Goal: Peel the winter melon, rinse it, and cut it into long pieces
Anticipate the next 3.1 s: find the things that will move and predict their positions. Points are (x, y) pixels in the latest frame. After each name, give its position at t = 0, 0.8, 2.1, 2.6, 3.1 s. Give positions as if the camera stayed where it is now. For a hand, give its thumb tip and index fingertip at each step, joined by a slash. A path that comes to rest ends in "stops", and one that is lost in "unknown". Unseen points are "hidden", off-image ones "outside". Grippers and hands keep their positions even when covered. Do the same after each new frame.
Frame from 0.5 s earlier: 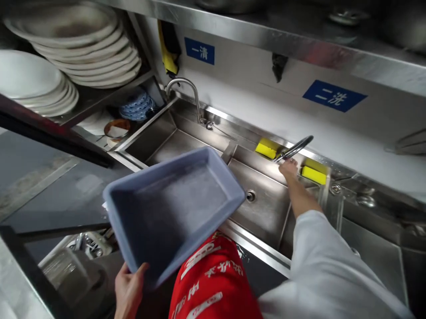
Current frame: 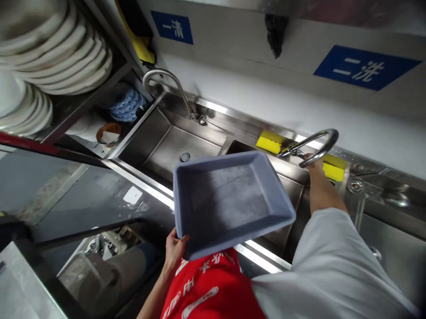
blue-gray plastic tub: (230, 202) (269, 190) (238, 178) (236, 197) (289, 221)
left hand: (189, 237)/(187, 233) (221, 218)/(219, 216) (208, 205)/(207, 198) unknown

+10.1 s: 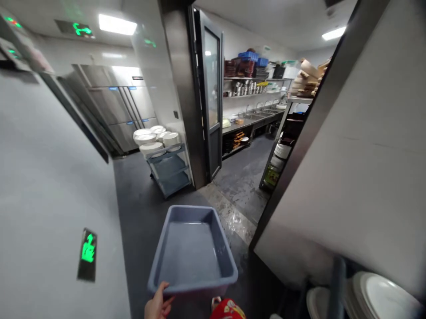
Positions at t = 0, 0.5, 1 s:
blue-gray plastic tub: (192, 251) (223, 166) (234, 135)

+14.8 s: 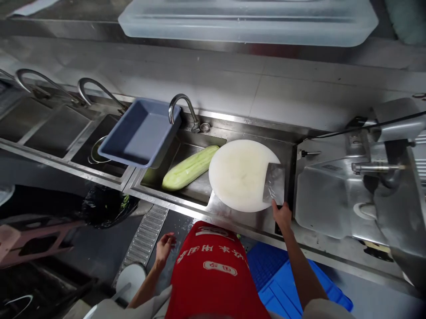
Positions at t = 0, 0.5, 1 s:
steel cleaver with black handle: (274, 187) (247, 169) (225, 163)
left hand: (173, 236)/(173, 235) (161, 235)/(160, 237) (151, 220)/(152, 221)
right hand: (272, 199)/(278, 204) (245, 181)/(252, 185) (226, 175)/(230, 178)

